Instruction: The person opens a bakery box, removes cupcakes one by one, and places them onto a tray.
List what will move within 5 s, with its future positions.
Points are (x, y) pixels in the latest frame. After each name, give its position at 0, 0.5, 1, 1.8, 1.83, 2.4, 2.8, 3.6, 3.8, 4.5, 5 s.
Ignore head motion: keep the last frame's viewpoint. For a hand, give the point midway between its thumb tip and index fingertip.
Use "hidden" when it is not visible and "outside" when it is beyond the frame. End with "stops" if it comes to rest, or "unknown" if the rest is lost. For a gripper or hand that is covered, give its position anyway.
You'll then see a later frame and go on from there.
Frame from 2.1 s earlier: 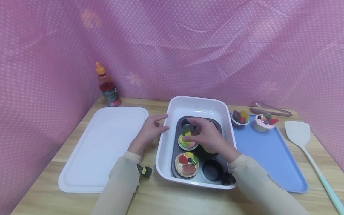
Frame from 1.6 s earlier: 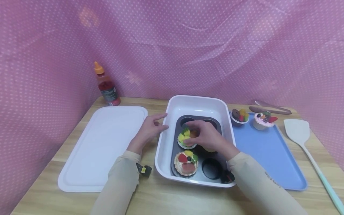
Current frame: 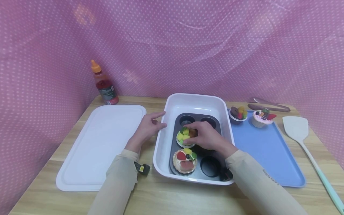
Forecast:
cupcake with yellow fruit topping: (186, 137) (187, 138) (187, 135) (191, 133) (191, 132) (207, 123) (236, 121) (246, 129) (246, 129) (246, 133) (245, 134)
right hand: (180, 135) (181, 135) (182, 132) (186, 128) (186, 128) (203, 117) (233, 114) (246, 122) (244, 123) (242, 126) (241, 128)

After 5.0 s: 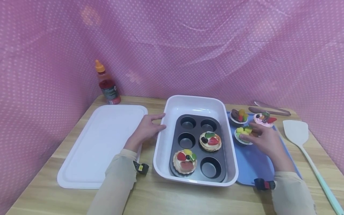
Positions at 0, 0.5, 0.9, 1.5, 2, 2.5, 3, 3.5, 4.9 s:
right hand: (241, 129) (242, 128) (234, 120) (208, 131) (205, 135) stops

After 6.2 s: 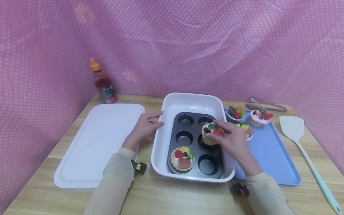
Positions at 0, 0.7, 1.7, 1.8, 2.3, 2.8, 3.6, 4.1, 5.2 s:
cream cupcake with berries and green leaf: (213, 133) (236, 127) (271, 129) (270, 132) (269, 134) stops
right hand: (208, 127) (233, 119) (268, 122) (267, 124) (265, 126) (265, 128) (266, 128) (263, 123) (196, 134)

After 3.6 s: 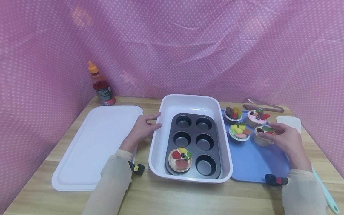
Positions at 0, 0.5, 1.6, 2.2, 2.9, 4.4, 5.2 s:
right hand: (262, 128) (259, 123) (193, 135) (177, 149) (176, 155) (175, 158) (174, 159)

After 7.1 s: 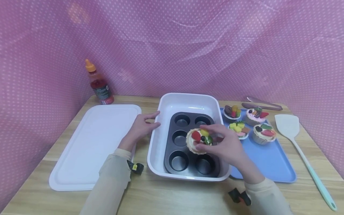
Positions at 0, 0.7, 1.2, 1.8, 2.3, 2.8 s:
cream cupcake with red, yellow and green fruit: (200, 141) (231, 127) (250, 139) (247, 149) (246, 154) (246, 155)
right hand: (195, 136) (230, 121) (247, 132) (244, 142) (242, 149) (243, 150)

